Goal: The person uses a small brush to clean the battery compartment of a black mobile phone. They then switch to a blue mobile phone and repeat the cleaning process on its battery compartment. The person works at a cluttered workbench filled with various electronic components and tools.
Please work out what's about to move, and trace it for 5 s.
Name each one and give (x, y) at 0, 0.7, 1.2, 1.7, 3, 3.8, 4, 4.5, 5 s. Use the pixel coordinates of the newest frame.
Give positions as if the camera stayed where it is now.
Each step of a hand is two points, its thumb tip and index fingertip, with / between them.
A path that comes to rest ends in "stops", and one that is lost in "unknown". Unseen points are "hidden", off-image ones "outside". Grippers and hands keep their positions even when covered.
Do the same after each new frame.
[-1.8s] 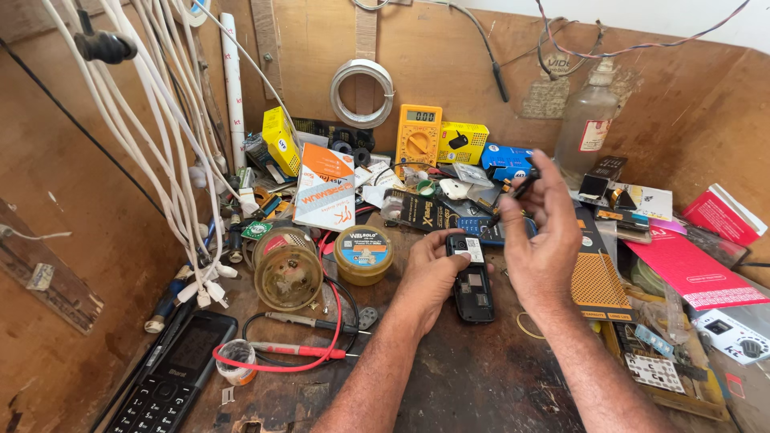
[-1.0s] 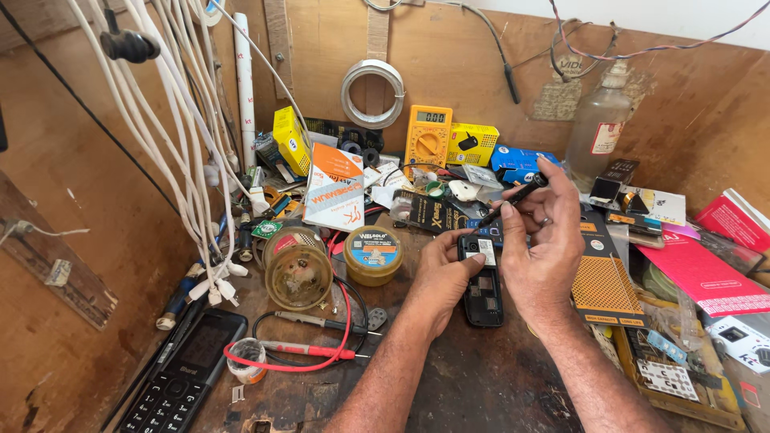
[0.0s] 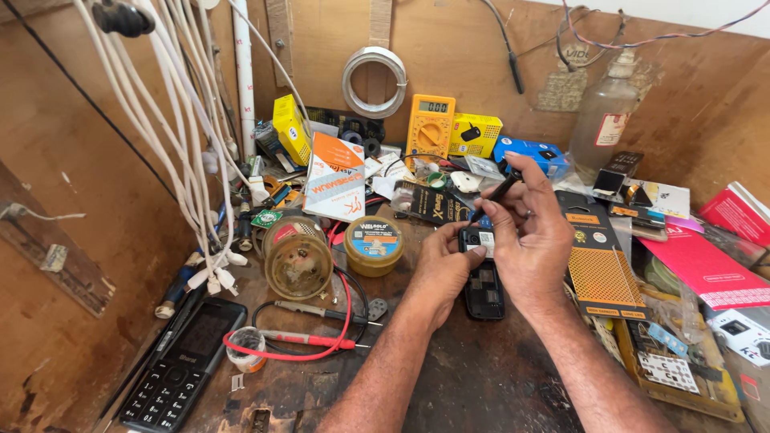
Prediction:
right hand: (489, 204)/(512, 156) (483, 209)/(517, 154) (488, 203)/(508, 157) (485, 205)/(502, 153) (504, 193)/(531, 149) (487, 202)/(516, 169) (492, 199)/(515, 160) (482, 201)/(504, 158) (487, 200)/(504, 148)

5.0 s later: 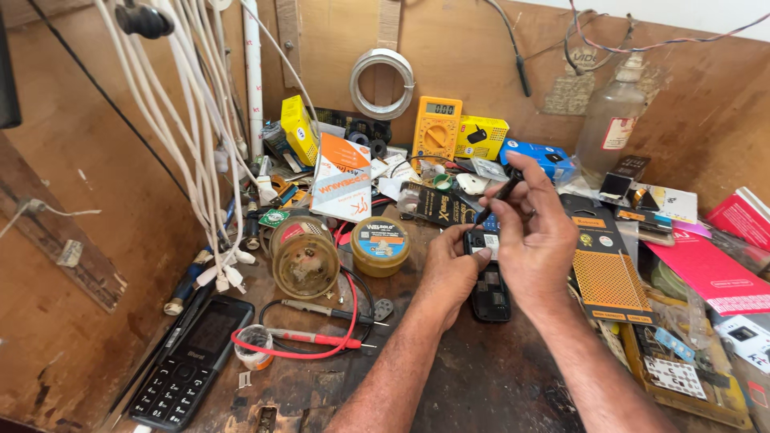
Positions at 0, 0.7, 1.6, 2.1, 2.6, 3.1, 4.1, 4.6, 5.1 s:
black phone with open back: (487, 279) (488, 278) (489, 278) (489, 278) (487, 272) (474, 255) (479, 238) (464, 237) (462, 237)
small black screwdriver-like brush tool: (500, 195) (505, 194) (501, 192) (510, 193) (578, 216) (596, 230) (587, 221) (540, 203) (506, 240)
left hand: (489, 250)/(485, 229) (490, 251)/(486, 228) (492, 249)/(488, 227) (491, 251)/(487, 228) (485, 246)/(487, 237) (469, 212)/(485, 211) (495, 249)/(477, 228) (453, 204)/(474, 220) (445, 204)/(464, 217)
right hand: (494, 202)/(512, 151) (496, 190)/(518, 149) (495, 193)/(519, 150) (507, 198)/(532, 149) (580, 218)/(623, 177) (590, 234)/(626, 198) (579, 227)/(614, 191) (530, 202)/(536, 180) (490, 256)/(497, 230)

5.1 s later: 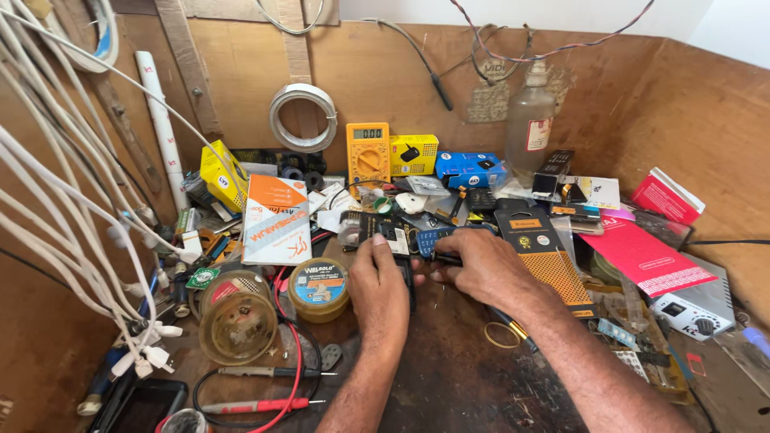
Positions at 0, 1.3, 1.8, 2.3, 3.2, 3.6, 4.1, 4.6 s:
small black screwdriver-like brush tool: (448, 257) (638, 249) (472, 230) (462, 244) (473, 243) (471, 243) (452, 239) (462, 233)
left hand: (378, 235)/(400, 243) (389, 240)/(398, 242) (382, 243)/(405, 234) (383, 242)/(402, 232) (400, 255)/(397, 239) stops
right hand: (434, 277)/(438, 248) (613, 264)/(631, 264) (457, 230)/(454, 245) (453, 257)/(445, 248) (470, 244)/(495, 211) (466, 244)/(489, 212) (444, 241)/(461, 206) (460, 236)/(484, 190)

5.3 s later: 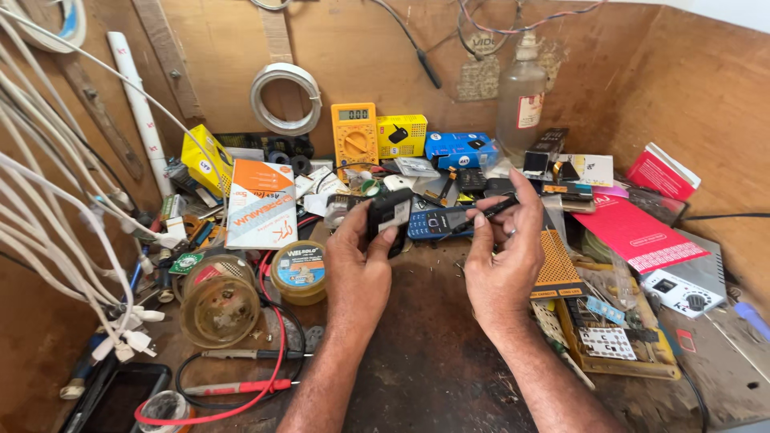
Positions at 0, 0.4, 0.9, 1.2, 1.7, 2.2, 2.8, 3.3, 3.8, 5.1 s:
black phone with open back: (387, 219) (415, 223) (378, 209) (373, 210) (366, 212) stops
blue keypad phone: (440, 223) (440, 223) (440, 223) (440, 223) (460, 220) (435, 201) (405, 226) (401, 226) (404, 226) (405, 233)
small black screwdriver-like brush tool: (487, 213) (486, 213) (487, 212) (487, 213) (528, 206) (531, 205) (475, 208) (441, 222) (429, 220) (432, 219)
left hand: (392, 230)/(389, 204) (390, 239)/(399, 216) (373, 195)/(349, 173) (372, 208)/(355, 181) (450, 242)/(451, 206) (431, 232)/(418, 185) (378, 213)/(403, 198) (374, 214)/(400, 199) (378, 216)/(400, 196) (395, 227)/(407, 212)
right hand: (481, 219)/(513, 173) (477, 220)/(512, 176) (472, 222)/(510, 177) (473, 220)/(512, 179) (512, 212)/(563, 175) (517, 208)/(570, 176) (466, 215)/(514, 164) (431, 231)/(462, 183) (410, 240)/(435, 187) (415, 233)/(428, 190)

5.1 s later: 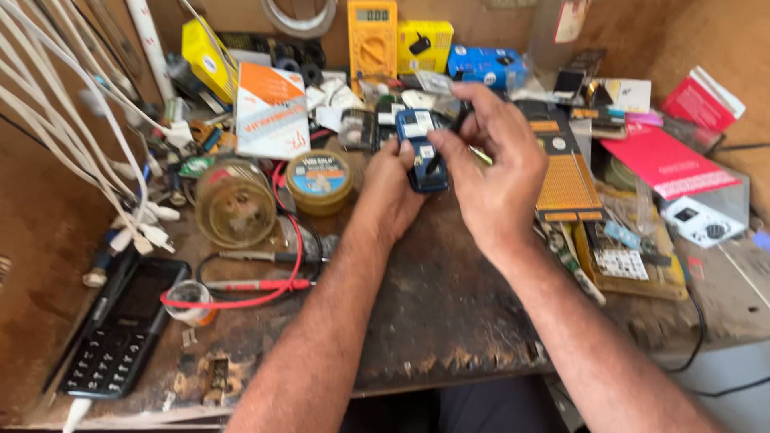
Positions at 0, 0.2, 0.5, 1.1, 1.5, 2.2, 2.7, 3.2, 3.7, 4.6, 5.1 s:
blue keypad phone: (421, 150) (421, 147) (426, 150) (429, 153) (430, 154) (428, 149) (426, 132) (461, 116) (428, 113) (408, 112) (422, 98)
small black screwdriver-like brush tool: (460, 118) (451, 131) (452, 133) (460, 130) (452, 135) (459, 127) (501, 131) (515, 142) (500, 137) (459, 154) (462, 159)
left hand: (412, 142)/(425, 128) (414, 138)/(431, 124) (422, 145)/(427, 117) (427, 155)/(427, 123) (428, 157)/(428, 125) (428, 154)/(430, 122) (420, 123)/(420, 92) (461, 154)/(446, 99) (438, 126)/(416, 88) (420, 115)/(398, 91) (445, 130)/(408, 76)
right hand: (439, 135)/(460, 82) (454, 144)/(466, 89) (450, 139)/(461, 79) (445, 131)/(466, 80) (441, 132)/(453, 75) (460, 136)/(472, 74) (507, 127)/(536, 79) (525, 131)/(553, 94) (500, 136)/(522, 94) (441, 156)/(454, 162) (448, 160)/(457, 165)

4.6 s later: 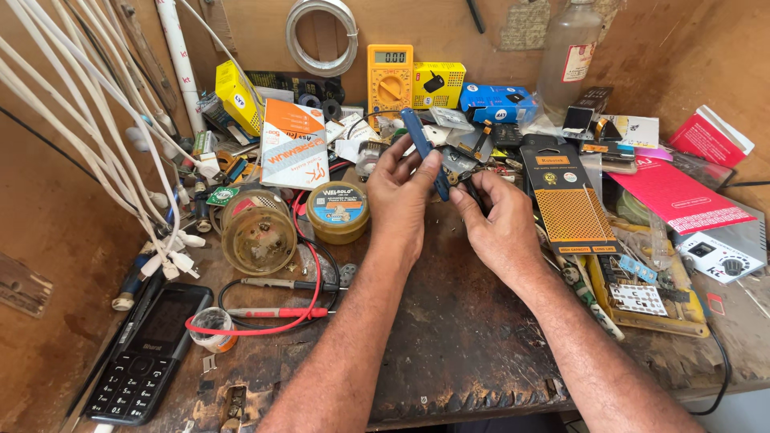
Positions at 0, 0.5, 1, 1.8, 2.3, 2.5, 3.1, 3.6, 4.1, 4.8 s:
blue keypad phone: (425, 154) (439, 143) (425, 149) (416, 160) (412, 153) (417, 160) (419, 171) stops
small black screwdriver-like brush tool: (473, 192) (475, 196) (474, 209) (508, 178) (521, 169) (526, 162) (498, 171) (492, 173) (477, 174) (480, 175)
left hand: (435, 155)/(413, 132) (459, 170)/(424, 119) (442, 160)/(409, 116) (400, 150)/(419, 140) (412, 158)/(409, 146) (430, 176)/(413, 145) (428, 191)/(404, 153) (429, 192)/(408, 155) (429, 191)/(411, 157) (429, 192)/(416, 159)
right hand: (455, 194)/(468, 200) (461, 197)/(470, 202) (459, 218)/(465, 201) (490, 172)/(490, 169) (531, 153)/(527, 154) (517, 160)/(538, 144) (489, 170)/(529, 127) (484, 174)/(519, 132) (458, 187)/(487, 139) (468, 183)/(496, 135)

